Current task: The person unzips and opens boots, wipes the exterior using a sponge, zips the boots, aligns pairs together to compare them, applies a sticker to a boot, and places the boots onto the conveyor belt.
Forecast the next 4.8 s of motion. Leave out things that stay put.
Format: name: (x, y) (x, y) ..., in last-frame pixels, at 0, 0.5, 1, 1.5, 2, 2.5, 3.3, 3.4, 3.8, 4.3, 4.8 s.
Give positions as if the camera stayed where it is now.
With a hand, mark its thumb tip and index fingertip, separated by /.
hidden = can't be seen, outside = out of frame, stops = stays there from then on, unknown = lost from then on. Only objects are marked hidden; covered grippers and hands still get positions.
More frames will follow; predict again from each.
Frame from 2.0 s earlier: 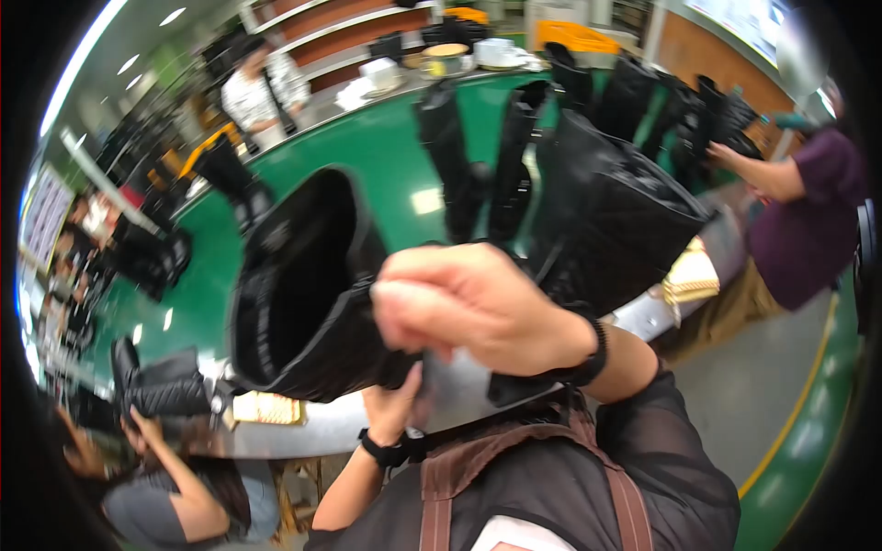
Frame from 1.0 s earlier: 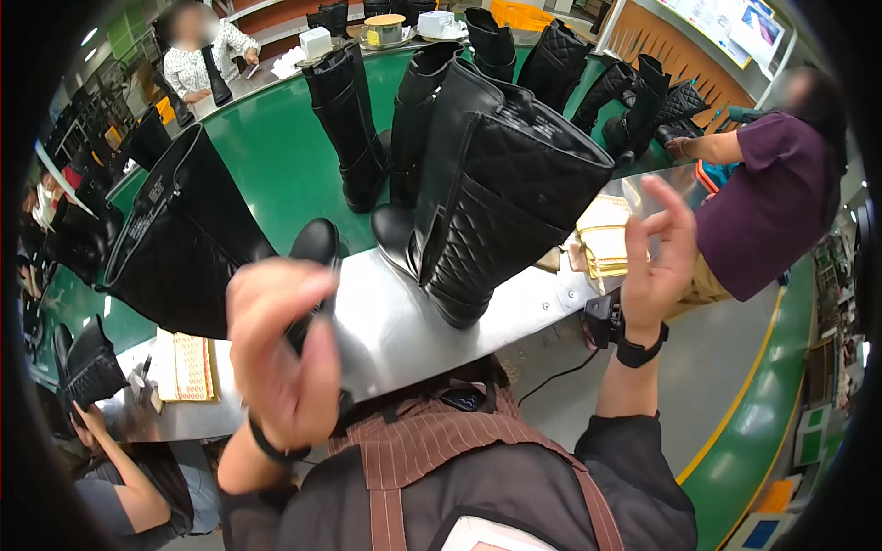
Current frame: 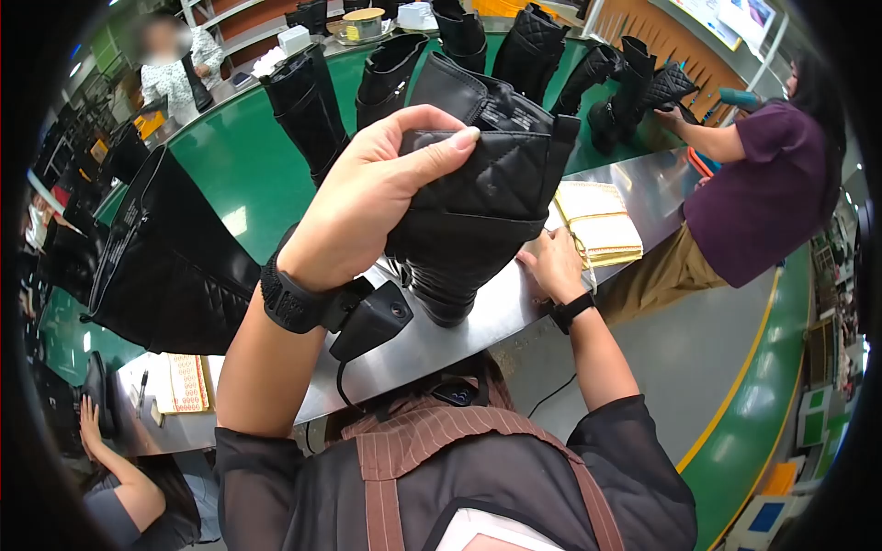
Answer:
tall black quilted boot: (475, 193) (479, 208) (480, 212) (468, 202) (455, 193) (474, 175) (481, 170) (480, 168) (474, 168) (473, 173) (474, 185)
tan square sponge: (569, 252) (631, 240) (548, 201) (546, 220) (568, 243) (580, 224) (563, 246) (540, 242) (544, 238) (528, 280) (572, 271)
left hand: (470, 134)/(472, 137) (490, 147)/(492, 153) (479, 146)/(480, 149) (458, 143)/(458, 142) (441, 138)/(440, 136) (479, 233)/(488, 187) (490, 227)/(497, 218) (486, 226)/(487, 216) (481, 219)/(484, 209) (473, 220)/(476, 211) (477, 260)/(497, 246)
right hand: (521, 256)/(538, 239) (603, 217)/(621, 221) (532, 188)/(570, 224) (523, 216)/(551, 217) (552, 239)/(582, 239) (564, 219)/(571, 211) (546, 243)/(581, 243) (526, 234)/(555, 239) (538, 230)/(556, 235) (513, 276)/(529, 279) (555, 268)/(576, 267)

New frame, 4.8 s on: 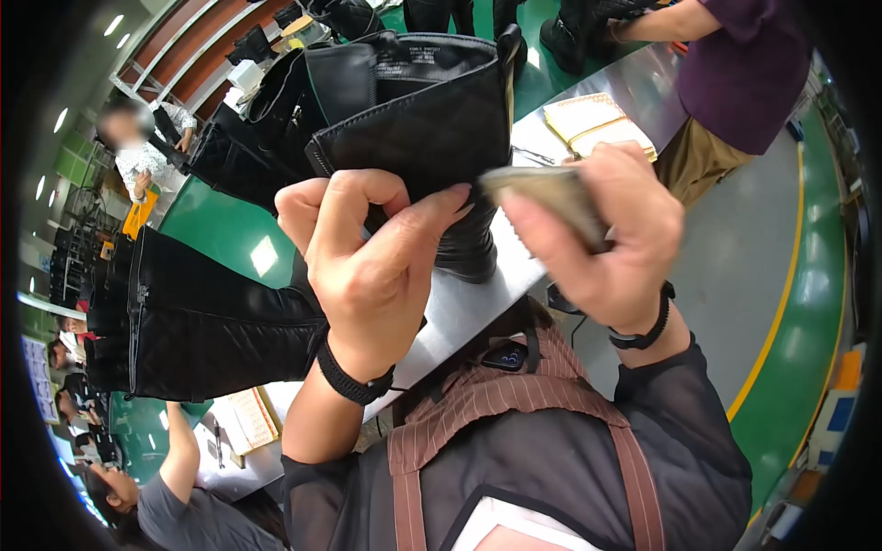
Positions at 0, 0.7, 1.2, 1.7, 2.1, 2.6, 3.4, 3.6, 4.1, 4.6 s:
tall black quilted boot: (420, 145) (413, 156) (413, 138) (410, 130) (390, 141) (370, 151) (377, 193) (387, 187) (412, 209) (425, 186)
tan square sponge: (549, 200) (571, 142) hidden hidden hidden hidden hidden hidden hidden hidden
left hand: (442, 221)/(451, 201) (428, 228)/(427, 208) (310, 163)/(267, 138) (355, 158)/(316, 116) (317, 168)/(313, 143) (303, 161)/(302, 134) (341, 126)/(293, 99) (331, 145)/(278, 90) (374, 140)/(345, 105) (366, 137)/(351, 94)
right hand: (519, 204)/(544, 194) (546, 137)/(577, 142) (534, 112)/(541, 74) (510, 291)/(557, 174) (550, 203)/(587, 132) (538, 290)/(565, 171) (344, 151)/(384, 117) (356, 91)/(378, 112) (359, 100)/(377, 121) (399, 65)/(385, 94)

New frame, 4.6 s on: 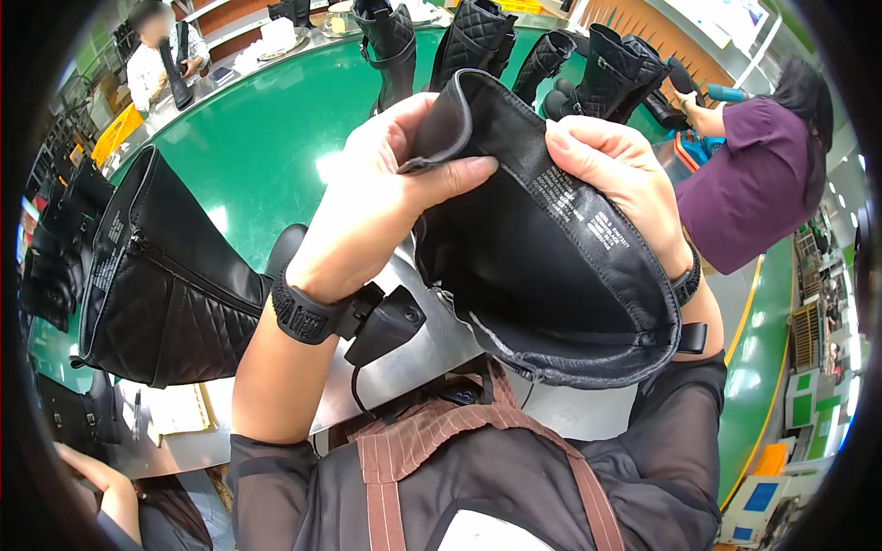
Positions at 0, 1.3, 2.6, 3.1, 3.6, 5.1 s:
tall black quilted boot: (537, 241) (517, 192) (516, 180) (530, 190) (520, 183) (480, 194)
left hand: (494, 172)/(485, 122) (429, 290)/(423, 301) (419, 205)/(414, 116) (469, 169)/(454, 156) (473, 222)/(450, 214) (130, 398)/(61, 385)
right hand: (559, 130)/(529, 145) (456, 306)/(461, 279) (456, 309)/(463, 282) (457, 309)/(463, 285) (457, 312)/(463, 281) (454, 317)/(452, 279)

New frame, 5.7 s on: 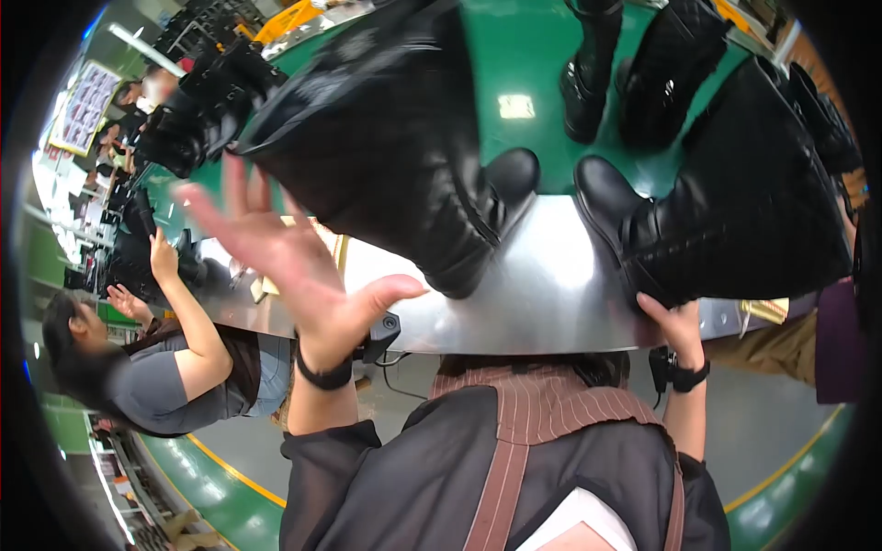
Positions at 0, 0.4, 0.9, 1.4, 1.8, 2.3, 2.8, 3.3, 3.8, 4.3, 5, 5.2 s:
tall black quilted boot: (393, 158) (395, 162) (452, 223) (454, 226) (375, 233) (401, 211) (442, 217) (414, 237) (402, 252) (401, 260) (401, 246) (400, 253)
tall black quilted boot: (724, 207) (723, 217) (675, 264) (691, 261) (765, 272) (770, 213) (762, 233) stops
tan square sponge: hidden hidden hidden hidden hidden hidden (713, 281) (775, 354) (651, 294) (671, 267) (644, 287) (636, 246)
left hand: (439, 284)/(185, 199) (477, 277)/(470, 242) (488, 256)/(526, 245) (498, 282)/(524, 264) (465, 326)/(477, 280) (479, 292)/(495, 263) (484, 296)/(515, 268) (470, 329)/(494, 289) (467, 358)/(489, 308) (466, 366)/(479, 319) (448, 354)/(470, 300) (474, 361)/(491, 319)
right hand: (641, 302)/(653, 266) (631, 296)/(644, 262) (651, 283)/(613, 258) (640, 307)/(611, 281) (667, 348)/(671, 292) (654, 288)/(667, 257) (701, 297)/(715, 275) (778, 350)/(778, 323) (632, 285)/(639, 249) (659, 260)/(652, 245) (626, 277)/(628, 254) (619, 248)/(630, 233)

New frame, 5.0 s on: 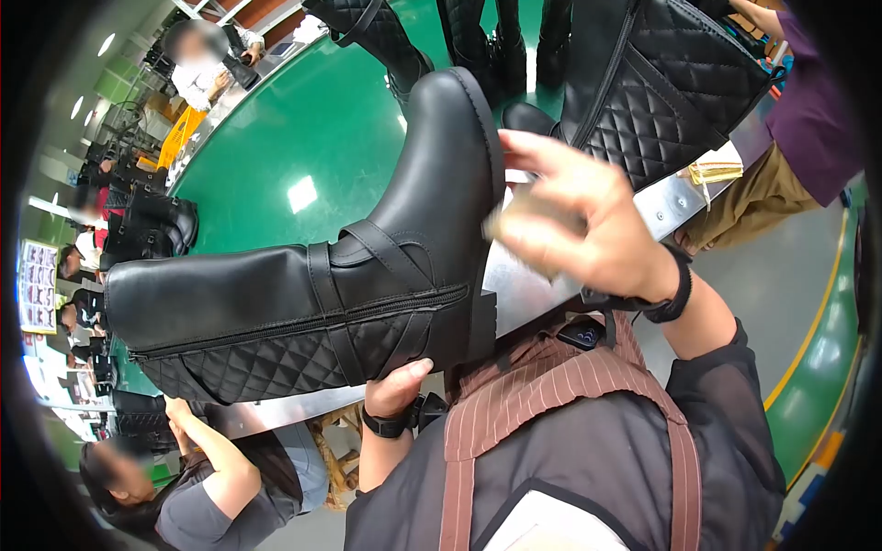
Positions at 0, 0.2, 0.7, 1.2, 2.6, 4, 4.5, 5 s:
tall black quilted boot: (331, 296) (326, 303) (324, 314) (329, 309) (362, 267) (374, 268) (380, 262) (378, 252)
tall black quilted boot: (648, 96) (648, 96) (648, 96) (648, 96) (648, 96) (648, 96) (630, 110) (557, 178)
tan square sponge: (540, 218) (512, 184) (526, 237) (527, 191) hidden hidden hidden hidden
left hand: (415, 372)/(414, 315) (437, 368)/(433, 323) (426, 371)/(418, 325) (414, 381)/(412, 321) (418, 314)/(436, 297) (428, 302)/(432, 280) (435, 291)/(445, 269) (423, 274)/(456, 248)
right hand: (513, 219)/(507, 197) (494, 196)/(500, 176) (497, 227)/(501, 208) (504, 195)/(507, 179) (631, 179)/(637, 160) (645, 187)/(644, 182) (578, 216)/(576, 180) (591, 217)/(542, 209)

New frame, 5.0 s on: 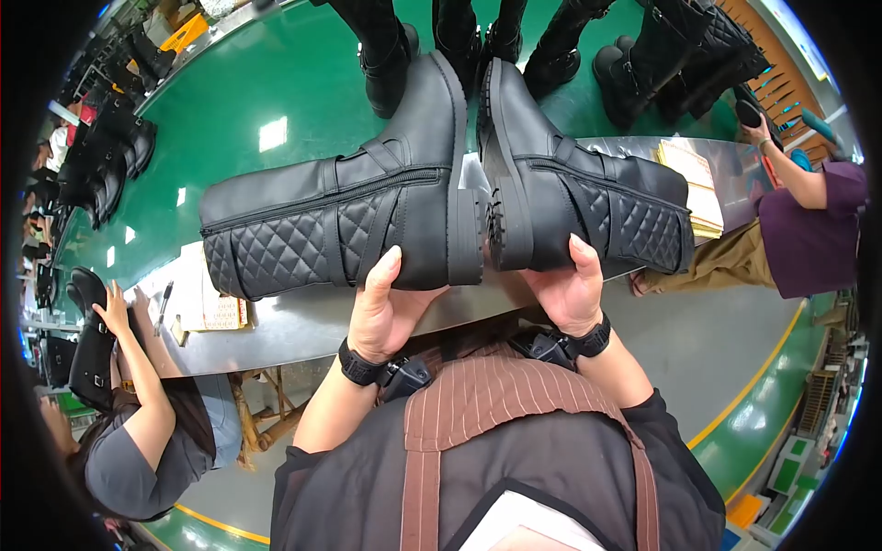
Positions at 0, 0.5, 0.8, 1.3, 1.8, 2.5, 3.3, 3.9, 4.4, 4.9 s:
tall black quilted boot: (351, 214) (339, 203) (272, 235) (397, 293) (341, 135) (514, 179) (263, 85) (334, 62) (353, 109) (347, 58)
tall black quilted boot: (572, 193) (617, 195) (673, 226) (523, 309) (463, 291) (452, 328) (677, 83) (539, 34) (543, 97) (541, 44)
left hand: (393, 249)/(432, 230) (397, 287)/(425, 253) (380, 315)/(382, 259) (344, 293)/(349, 228) (316, 203)/(316, 175) (363, 214)/(384, 195) (288, 253)/(346, 197) (328, 261)/(385, 209) (328, 254)/(373, 207) (334, 252)/(364, 203)
right hand: (576, 237)/(528, 214) (567, 283)/(537, 232) (570, 297)/(568, 238) (566, 260)/(546, 201) (518, 175)/(511, 186) (556, 206)/(546, 173) (622, 208)/(577, 194) (607, 220)/(561, 204) (610, 223)/(561, 199) (597, 226)/(555, 205)

